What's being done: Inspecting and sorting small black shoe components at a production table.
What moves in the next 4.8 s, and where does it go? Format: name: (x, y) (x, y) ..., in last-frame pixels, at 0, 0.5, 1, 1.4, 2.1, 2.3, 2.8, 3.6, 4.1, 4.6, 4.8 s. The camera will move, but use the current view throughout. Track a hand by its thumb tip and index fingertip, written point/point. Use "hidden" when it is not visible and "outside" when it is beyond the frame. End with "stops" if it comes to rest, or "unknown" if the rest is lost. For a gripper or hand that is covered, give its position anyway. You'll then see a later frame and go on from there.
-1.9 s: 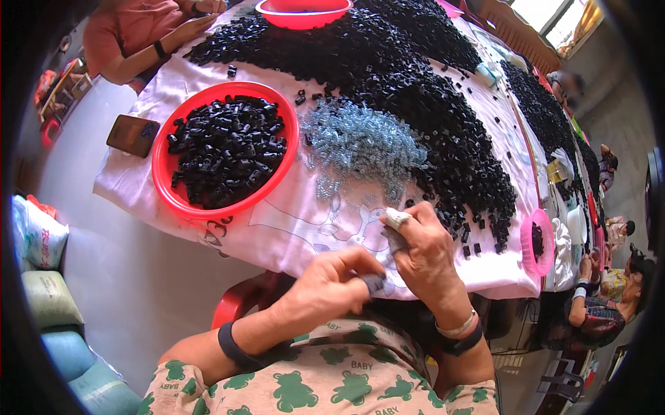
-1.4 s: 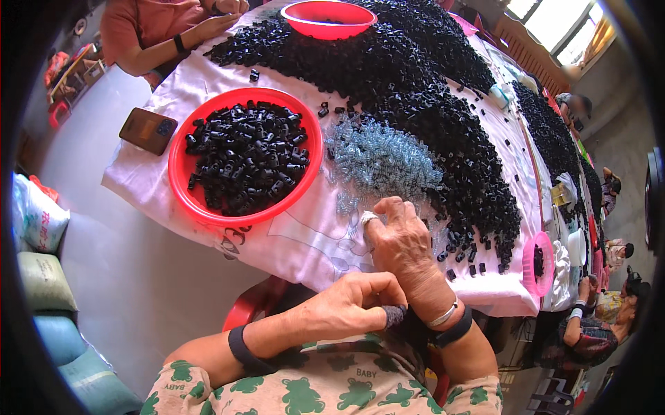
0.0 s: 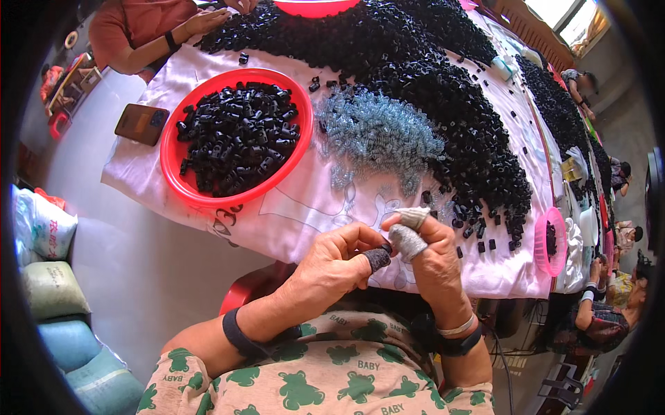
small black plastic housing: (387, 248) (381, 245) (381, 247) (382, 248) (377, 242) (380, 243) (379, 244) (376, 241) (376, 240) (358, 229) (360, 230)
left hand: (381, 259)/(386, 251) (378, 249)/(382, 243) (381, 251)/(382, 245) (377, 256)/(382, 246) (372, 244)/(375, 235) (370, 244)/(372, 237) (375, 250)/(373, 240) (368, 248)/(377, 239) (373, 245)/(379, 239) (350, 238)/(362, 229) (356, 233)/(359, 229)
right hand: (393, 231)/(384, 224) (388, 242)/(384, 226) (395, 252)/(399, 230) (394, 252)/(400, 231) (402, 253)/(410, 229) (397, 254)/(405, 229) (393, 252)/(396, 231) (389, 260)/(386, 231) (385, 262)/(384, 232) (398, 253)/(394, 228) (465, 207)/(466, 192)

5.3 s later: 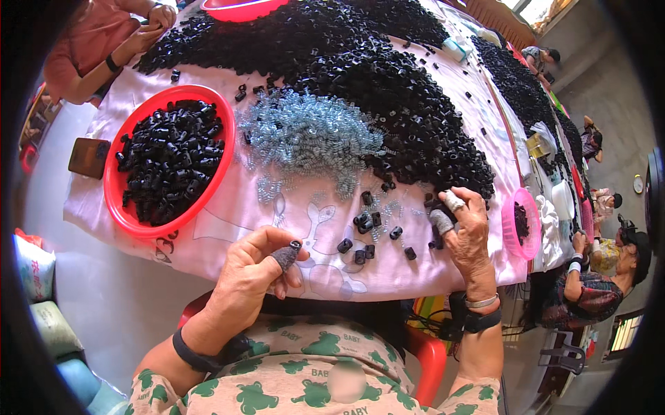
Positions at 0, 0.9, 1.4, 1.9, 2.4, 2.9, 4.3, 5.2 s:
right hand: (437, 217)/(444, 194) (468, 228)/(465, 211) (431, 249)/(414, 225) (459, 225)/(445, 201) (452, 229)/(434, 207) (438, 228)/(429, 211) (466, 229)/(452, 210) (435, 216)/(423, 198)

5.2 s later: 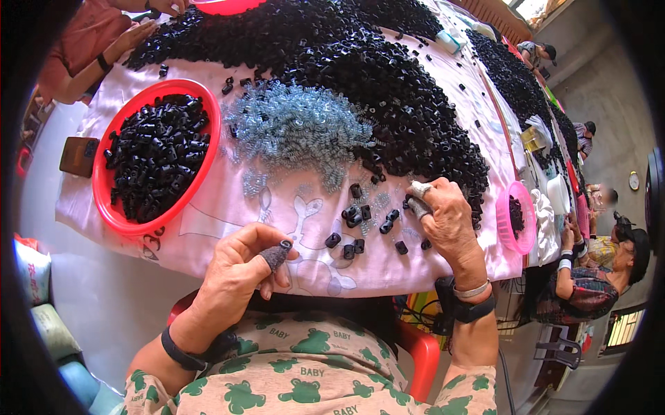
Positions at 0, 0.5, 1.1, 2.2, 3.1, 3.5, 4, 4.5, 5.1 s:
small black plastic housing: (286, 245) (288, 245) (308, 262) (311, 266) (314, 268) (314, 267) (314, 269) (318, 271) (316, 279)
small black plastic insert: hidden hidden (345, 251) (315, 257) (317, 260) (317, 261) (320, 263) (323, 265) (320, 273)
left hand: (280, 249)/(286, 242) (280, 252)/(288, 242) (300, 265)/(308, 256) (306, 271)/(314, 263) (306, 274)/(315, 265) (309, 272)/(315, 264) (309, 270)/(320, 265) (308, 276)/(320, 272) (301, 287)/(315, 281)
right hand: (427, 209)/(415, 191) (416, 208)/(411, 188) (351, 254)/(347, 239) (327, 269)/(322, 246) (327, 277)/(323, 252) (315, 288)/(317, 252) (321, 286)/(318, 259) (326, 280)/(330, 259) (327, 289)/(328, 276)

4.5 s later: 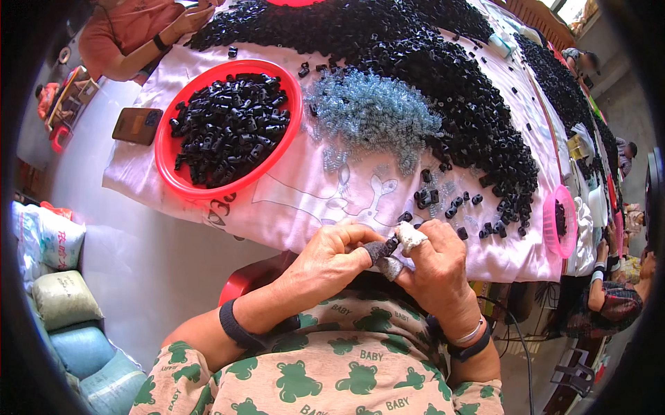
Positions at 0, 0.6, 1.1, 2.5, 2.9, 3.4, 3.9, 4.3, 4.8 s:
small black plastic housing: (390, 246) (387, 253) (388, 261) (394, 257) hidden hidden hidden hidden hidden
small black plastic insert: (395, 241) (391, 248) (393, 257) hidden hidden hidden hidden hidden hidden
small black plastic housing: (462, 233) (462, 233) (462, 233) (462, 233) (462, 233) (461, 233) (459, 233) (451, 233) (421, 235)
left hand: (381, 250)/(390, 248) (373, 259)/(385, 256) (376, 243)/(387, 254) (384, 261)/(397, 254) (256, 139)/(290, 146) (358, 217)/(363, 230) (360, 215)/(364, 226) (373, 232)/(379, 238) (395, 258)/(399, 255)
right hand: (395, 257)/(403, 234) (395, 265)/(399, 251) (382, 269)/(393, 250) (383, 264)/(401, 246) (408, 243)/(417, 221) (447, 246)/(453, 244) (461, 243)/(465, 230) (451, 240)/(458, 228) (403, 271)/(404, 250)

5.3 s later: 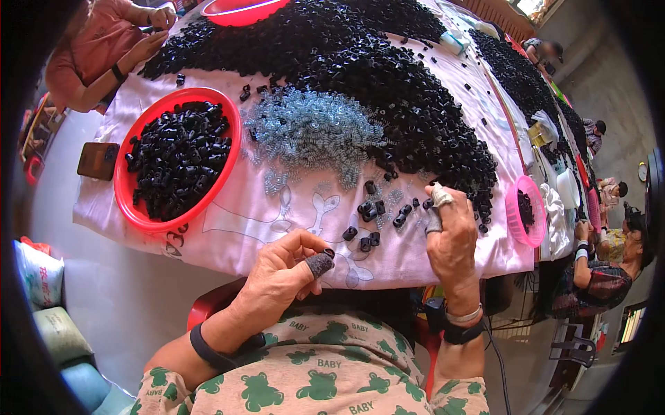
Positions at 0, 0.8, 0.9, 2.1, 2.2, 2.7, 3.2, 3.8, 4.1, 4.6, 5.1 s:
small black plastic housing: (328, 253) (327, 254) (328, 254) (340, 269) (341, 268) (336, 270) (341, 269) (332, 268) (321, 248) stops
left hand: (327, 258)/(328, 254) (327, 260)/(328, 255) (326, 260)/(328, 256) (336, 273)/(338, 265) (335, 273)/(339, 265) (334, 269)/(342, 260) (336, 271)/(345, 259) (325, 273)/(339, 260) (319, 255)/(323, 245) (323, 259)/(326, 251) (323, 258)/(326, 252)
right hand: (439, 220)/(428, 193) (429, 191)/(421, 176) (423, 185)/(419, 173) (346, 255)/(338, 241) (345, 258)/(338, 242) (354, 273)/(334, 258) (359, 274)/(342, 254) (358, 280)/(335, 251) (418, 243)/(405, 211) (412, 222)/(393, 201) (456, 214)/(443, 201)

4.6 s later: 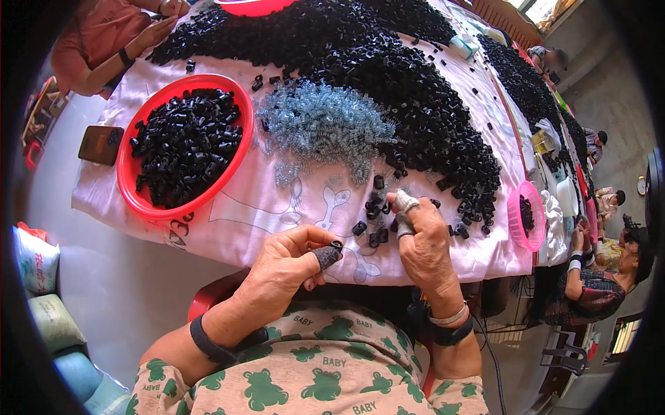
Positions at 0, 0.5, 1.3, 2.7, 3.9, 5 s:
small black plastic housing: (337, 246) (336, 245) (338, 247) (346, 254) (353, 263) (349, 258)
left hand: (335, 253)/(337, 245) (335, 252)/(337, 246) (337, 253)/(338, 247) (345, 261)/(350, 254) (347, 267)/(353, 263) (343, 263)/(350, 256)
right hand: (420, 221)/(403, 199) (462, 216)/(450, 203) (457, 215)/(441, 192) (361, 268)/(362, 241) (365, 266)/(358, 244) (353, 275)/(353, 244)

